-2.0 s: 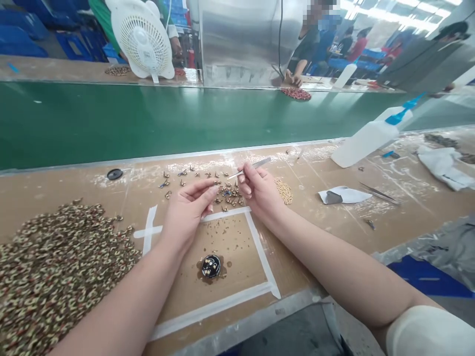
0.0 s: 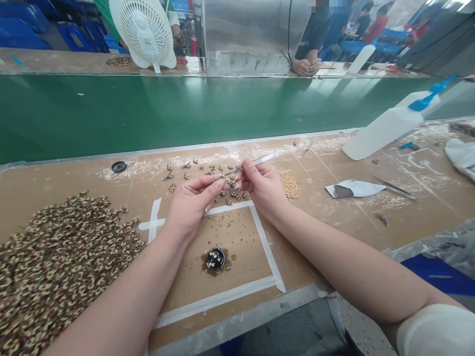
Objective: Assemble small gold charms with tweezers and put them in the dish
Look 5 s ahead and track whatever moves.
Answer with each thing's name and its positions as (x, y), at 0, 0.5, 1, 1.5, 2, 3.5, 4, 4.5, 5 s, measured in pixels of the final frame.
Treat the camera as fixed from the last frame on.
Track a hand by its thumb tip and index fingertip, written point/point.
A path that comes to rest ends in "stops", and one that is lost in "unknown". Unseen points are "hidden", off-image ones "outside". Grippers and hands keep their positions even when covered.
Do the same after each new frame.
metal tweezers: (252, 164) (253, 165) (253, 161) (251, 163) (246, 189) (235, 221) (237, 178) (273, 145) (274, 148)
small gold charm: (225, 179) (225, 180) (226, 179) (208, 174) (190, 166) hidden hidden hidden hidden
small gold charm: hidden hidden hidden hidden hidden hidden hidden (220, 167) (222, 178)
left hand: (228, 182)/(223, 178) (229, 185)/(224, 180) (226, 180)/(223, 178) (213, 170)/(214, 172) (187, 170)/(191, 161) (135, 221)/(124, 219) (133, 222)/(122, 222) (218, 172)/(214, 168) (224, 179)/(216, 178)
right hand: (244, 158)/(237, 171) (240, 161)/(237, 174) (246, 154)/(237, 167) (244, 156)/(235, 169) (235, 195)/(241, 208) (231, 240)/(243, 237) (230, 191)/(236, 197) (267, 140)/(268, 150) (266, 144)/(275, 159)

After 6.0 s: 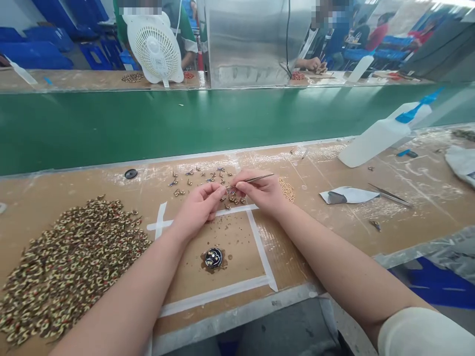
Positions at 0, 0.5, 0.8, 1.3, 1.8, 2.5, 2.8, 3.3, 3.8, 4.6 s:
metal tweezers: (251, 180) (254, 168) (255, 174) (254, 176) (259, 176) (262, 182) (261, 182) (257, 178) (234, 201) (226, 227)
small gold charm: (225, 188) (217, 182) (217, 184) (216, 188) (219, 188) (221, 190) (221, 192) (222, 190) (213, 179) (215, 181)
left hand: (228, 186)/(223, 196) (218, 181)/(219, 189) (221, 184)/(219, 193) (221, 185)/(218, 196) (222, 189)/(220, 195) (224, 194)/(223, 192) (224, 195)/(223, 192) (224, 193)/(224, 190) (216, 182)/(215, 171) (218, 178)/(214, 185)
right hand: (235, 185)/(232, 189) (241, 170)/(237, 171) (244, 175)/(238, 178) (244, 178)/(237, 181) (247, 178)/(240, 180) (248, 183)/(242, 186) (246, 185)/(241, 189) (247, 175)/(242, 185) (227, 199)/(228, 208) (213, 244)/(222, 246)

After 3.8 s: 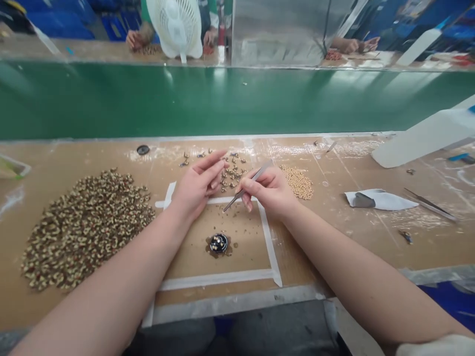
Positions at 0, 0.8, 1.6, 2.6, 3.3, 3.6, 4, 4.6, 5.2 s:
metal tweezers: (246, 187) (234, 214) (252, 173) (262, 170) (248, 178) (263, 160) (272, 155) stops
small gold charm: (225, 162) (226, 164) (229, 166) (223, 163) (213, 160) (223, 164) (223, 170) (229, 168) (230, 167)
left hand: (228, 165)/(227, 153) (230, 161)/(226, 169) (233, 165)/(233, 164) (224, 163)/(226, 160) (216, 161)/(212, 151) (224, 164)/(219, 151) (222, 170)/(225, 169) (228, 167)/(226, 166) (230, 167)/(228, 161)
right hand: (239, 184)/(239, 195) (219, 230)/(228, 233) (258, 156)/(256, 175) (248, 169)/(247, 183) (237, 176)/(239, 188) (267, 146)/(265, 162) (276, 141)/(267, 159) (271, 146)/(259, 159) (271, 142)/(269, 162)

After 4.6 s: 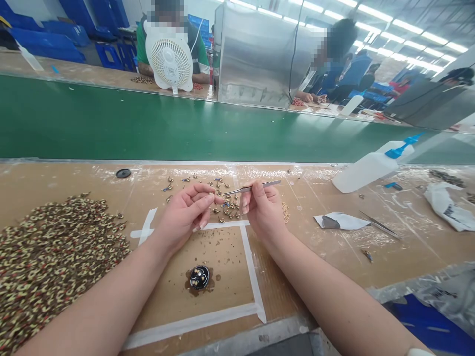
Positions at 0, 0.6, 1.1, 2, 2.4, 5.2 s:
metal tweezers: (255, 187) (252, 185) (252, 186) (254, 186) (258, 187) (266, 182)

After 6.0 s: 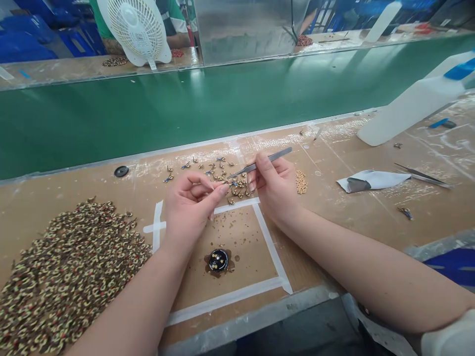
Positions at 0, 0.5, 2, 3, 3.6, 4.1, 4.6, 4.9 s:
metal tweezers: (260, 163) (259, 164) (261, 169) (297, 133) (287, 137) (282, 141) (276, 142) (278, 140)
small gold charm: hidden hidden hidden hidden hidden hidden (185, 189) (221, 189)
left hand: (227, 186)/(209, 191) (228, 185)/(209, 191) (224, 187)/(194, 205) (224, 157)/(226, 158) (136, 223)/(135, 225) (130, 222)/(116, 220) (192, 196)/(180, 189) (224, 192)/(225, 191)
right hand: (258, 150)/(251, 173) (259, 149)/(249, 171) (260, 159)/(244, 177) (307, 114)/(281, 130) (291, 118)/(273, 135) (280, 125)/(282, 144) (269, 134)/(277, 150) (273, 127)/(263, 150)

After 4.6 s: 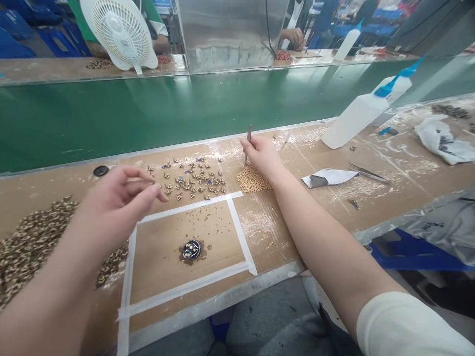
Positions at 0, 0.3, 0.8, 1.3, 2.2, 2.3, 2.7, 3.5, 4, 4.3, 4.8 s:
metal tweezers: (248, 144) (240, 142) (217, 165) (224, 159) (223, 161) (218, 170) (194, 219) (193, 208) (224, 160) stops
small gold charm: (158, 184) (193, 185) (194, 183) (196, 180) (194, 183) (184, 177) (183, 174) (190, 180) (193, 183) (204, 185) (205, 185)
left hand: (164, 190)/(153, 184) (196, 187)/(197, 187) (196, 181)/(196, 194) (193, 179)/(199, 188) (194, 176)/(200, 190) (188, 173)/(186, 191) (187, 173)/(189, 179) (181, 181)/(179, 184) (193, 184)/(194, 181) (202, 187)/(196, 177) (205, 189)/(193, 178)
right hand: (242, 138)/(249, 152) (234, 131)/(230, 151) (208, 164)/(205, 178) (218, 151)/(210, 165) (221, 147)/(215, 168) (211, 162)/(208, 181) (176, 240)/(197, 242) (177, 213)/(191, 224) (229, 141)/(220, 160) (229, 144)/(219, 164) (226, 148)/(215, 163)

